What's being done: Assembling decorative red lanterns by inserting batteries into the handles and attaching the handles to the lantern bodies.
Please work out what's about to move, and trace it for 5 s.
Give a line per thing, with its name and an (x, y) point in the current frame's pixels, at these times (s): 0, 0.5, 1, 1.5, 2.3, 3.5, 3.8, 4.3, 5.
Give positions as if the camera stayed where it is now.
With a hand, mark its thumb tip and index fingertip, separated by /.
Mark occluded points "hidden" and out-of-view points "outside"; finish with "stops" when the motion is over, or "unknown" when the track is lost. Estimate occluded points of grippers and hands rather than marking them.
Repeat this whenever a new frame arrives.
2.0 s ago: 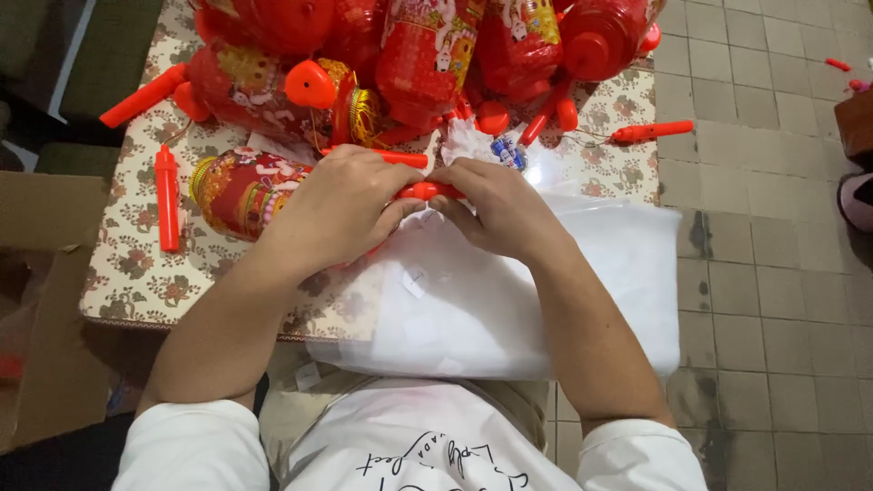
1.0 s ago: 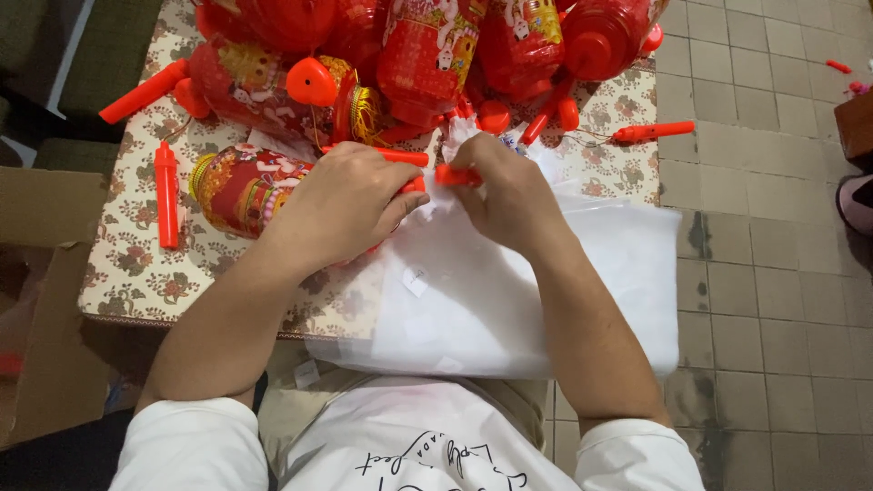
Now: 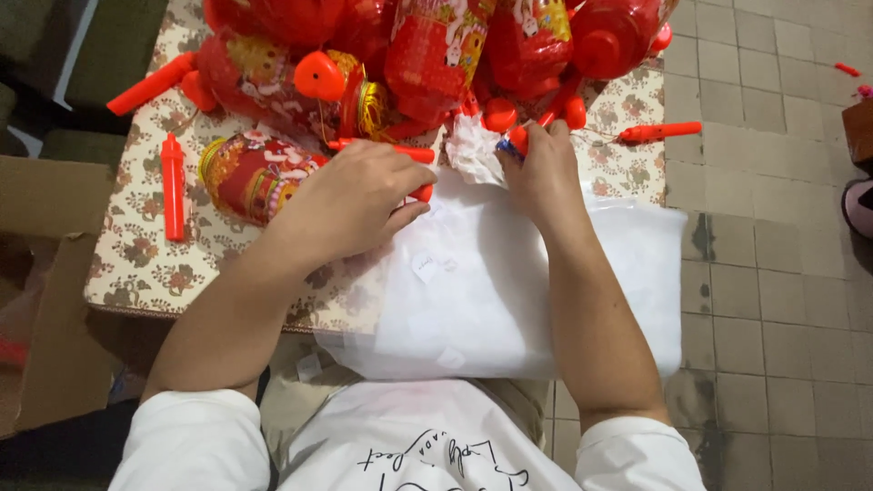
red plastic lantern handle: (525, 142) (525, 131) (480, 179) (490, 186) (483, 183) (459, 183) (452, 182) (453, 177) (475, 161)
blue and white AA battery: hidden hidden (456, 170) (457, 171) (442, 146) (438, 175) (428, 174) (435, 170) (416, 150)
blue and white AA battery: (505, 146) (506, 122) (433, 168) (431, 161) (410, 146) (424, 163) (421, 156) (417, 156) (371, 153)
left hand: (427, 210)/(431, 182) (426, 203)/(432, 173) (438, 188)/(456, 134) (429, 174)/(451, 143) (427, 151)/(435, 137) (430, 164)/(422, 162) (428, 166)/(419, 158) (419, 157)/(415, 151) (388, 146)/(385, 139)
right hand: (501, 158)/(523, 142) (502, 135)/(520, 126) (438, 174)/(440, 157) (440, 177)/(450, 151) (442, 171)/(444, 147) (424, 189)/(434, 163) (431, 190)/(441, 173) (436, 190)/(426, 157) (486, 166)/(444, 144)

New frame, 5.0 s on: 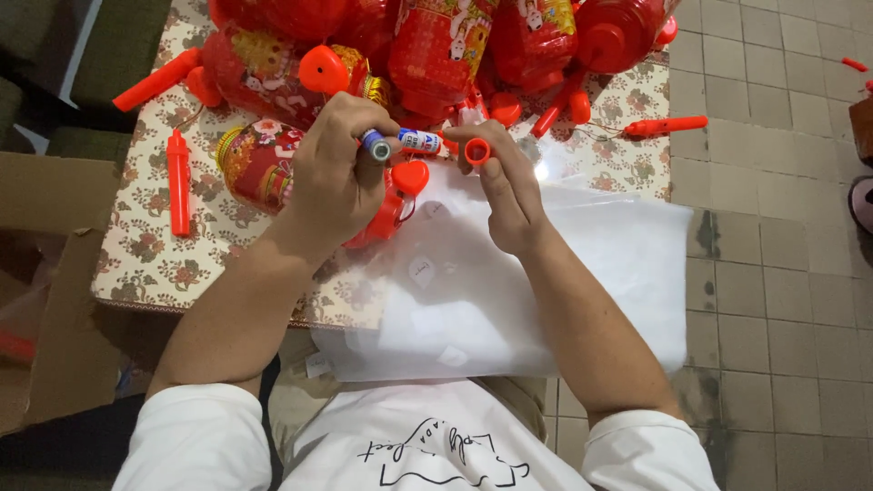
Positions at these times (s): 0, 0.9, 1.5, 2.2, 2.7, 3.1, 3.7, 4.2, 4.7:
red plastic lantern handle: (479, 154) (460, 162) (459, 160) (452, 160) (464, 151) stops
blue and white AA battery: (375, 145) (387, 166) (399, 165) (416, 136) (431, 132) (423, 131) (431, 147) (431, 139) (431, 138)
left hand: (392, 139)/(389, 132) (404, 164)/(407, 141) (421, 154)/(413, 144) (409, 127)/(426, 100) (431, 144)/(435, 118) (415, 135)/(434, 106) (436, 155)/(436, 130) (429, 141)/(430, 107) (434, 143)/(431, 116)
right hand: (490, 158)/(448, 137) (456, 179)/(440, 152) (449, 181)/(441, 147) (458, 167)/(439, 153) (469, 157)/(446, 154) (465, 159)/(444, 152) (458, 159)/(441, 149) (455, 158)/(446, 138) (457, 157)/(446, 136)

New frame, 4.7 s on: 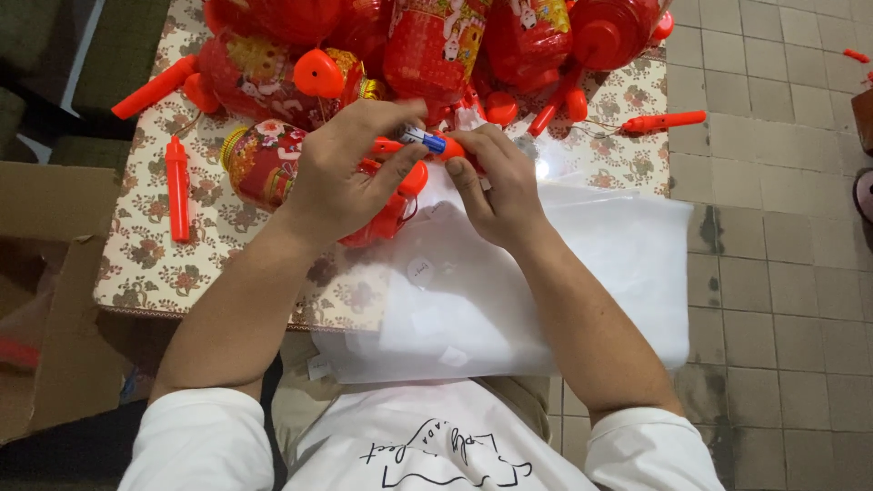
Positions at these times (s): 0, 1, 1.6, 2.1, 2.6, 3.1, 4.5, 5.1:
red plastic lantern handle: (457, 153) (448, 160) (448, 162) (453, 166) (456, 160) (452, 163) (451, 161) (472, 177)
blue and white AA battery: (424, 139) (418, 150) (415, 149) (421, 162) (424, 159) hidden (434, 155) (461, 169)
left hand: (427, 144)/(423, 117) (419, 153)/(409, 124) (420, 158)/(407, 132) (426, 176)/(413, 153) (415, 168)/(420, 164) (428, 160)/(431, 153) (407, 158)/(413, 142) (420, 177)/(431, 154)
right hand: (451, 157)/(440, 136) (448, 166)/(432, 149) (440, 169)/(436, 150) (452, 159)/(435, 161) (438, 169)/(441, 148) (430, 169)/(429, 145) (442, 177)/(443, 150) (429, 176)/(439, 147)

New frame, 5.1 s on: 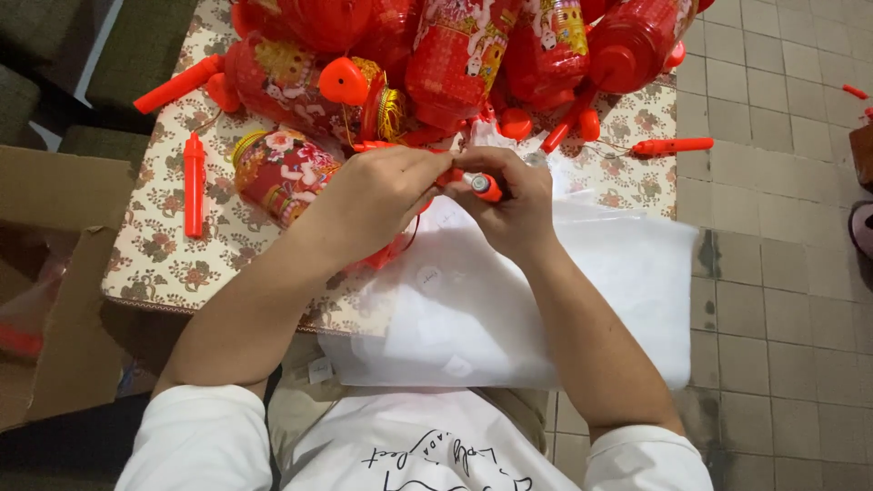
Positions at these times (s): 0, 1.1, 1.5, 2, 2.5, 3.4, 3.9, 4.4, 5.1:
red plastic lantern handle: (488, 190) (482, 167) (479, 166) (479, 168) (483, 178) (481, 171) (478, 168) stops
left hand: (438, 187)/(450, 165) (438, 160)/(446, 140) (439, 161)/(446, 143) (440, 165)/(441, 157) (442, 174)/(445, 155) (438, 173)/(439, 153) stops
right hand: (446, 186)/(458, 159) (463, 184)/(471, 140) (459, 178)/(464, 148) (459, 176)/(464, 150) (456, 183)/(470, 160) (468, 175)/(484, 155) (463, 179)/(476, 157) (465, 182)/(469, 151) (470, 179)/(479, 154)

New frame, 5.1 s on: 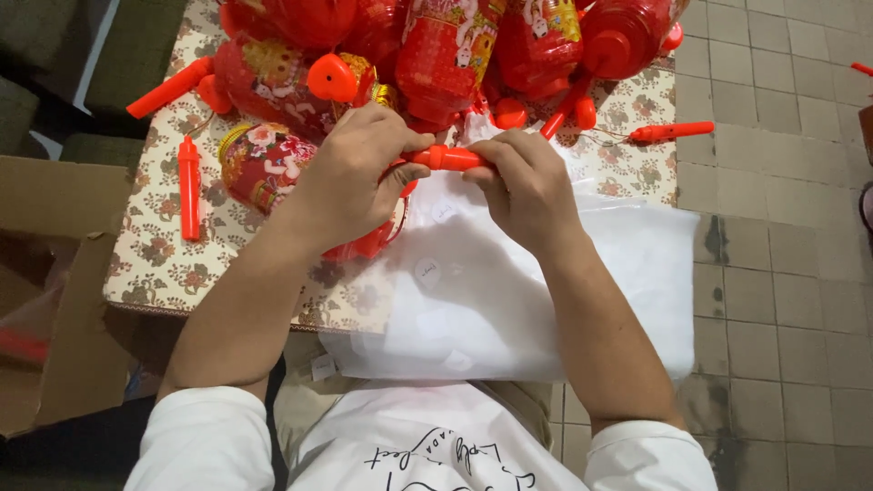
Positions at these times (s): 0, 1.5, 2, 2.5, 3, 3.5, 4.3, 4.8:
red printed lantern: (286, 176) (286, 176) (286, 176) (286, 176) (286, 176) (312, 171) (404, 188) (393, 168)
red plastic lantern handle: (462, 160) (463, 171) (479, 160) (495, 146) (496, 146) (537, 134) (524, 141) (535, 138)
left hand: (432, 165)/(427, 146) (437, 171)/(437, 154) (413, 194)/(420, 119) (422, 175)/(425, 125) (426, 169)/(421, 111) (403, 220)/(415, 139) (418, 220)/(427, 104) (380, 211)/(384, 71)
right hand: (461, 173)/(470, 147) (450, 186)/(452, 160) (478, 171)/(470, 161) (501, 155)/(489, 163) (502, 156)/(486, 161) (551, 149)/(513, 161) (544, 121)/(494, 123) (558, 122)/(512, 130)

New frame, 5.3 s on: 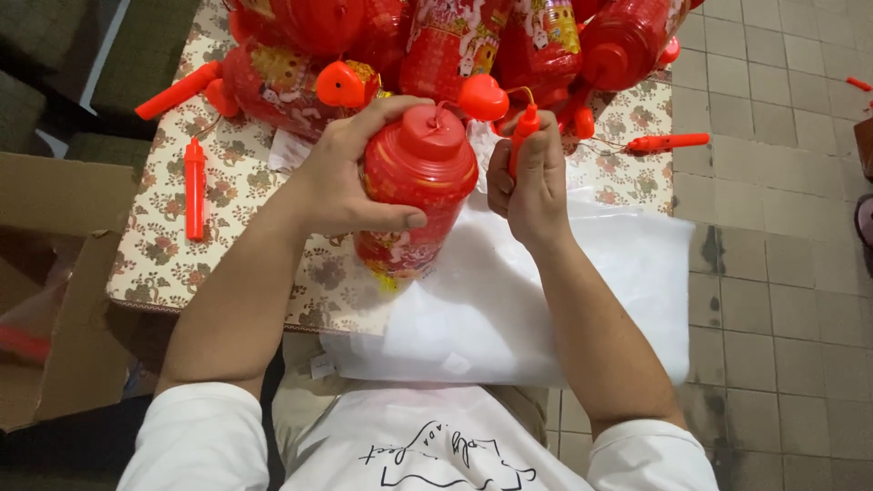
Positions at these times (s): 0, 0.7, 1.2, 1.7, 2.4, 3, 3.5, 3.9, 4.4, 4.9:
red printed lantern: (415, 191) (419, 193) (420, 188) (420, 189) (420, 189) (418, 188) (417, 186) (416, 186) (359, 201) (322, 213)
red plastic lantern handle: (521, 145) (523, 148) (521, 154) (520, 156) (526, 151) (520, 155) (519, 143) (516, 135) (525, 147) (485, 149)
left hand: (425, 220)/(431, 108) (428, 220)/(436, 112) (430, 214)/(431, 106) (430, 219)/(433, 108) (430, 220)/(432, 109) (427, 216)/(430, 107) (428, 215)/(430, 108) (425, 214)/(428, 106) (381, 258)/(401, 151) (379, 260)/(391, 170)
right hand: (540, 131)/(502, 135) (543, 133)/(491, 143) (552, 137)/(492, 141) (535, 135)/(496, 145) (530, 143)/(503, 148) (545, 132)/(497, 118) (538, 140)/(491, 137) (531, 137)/(489, 113) (532, 139)/(507, 122) (486, 159)/(472, 129)

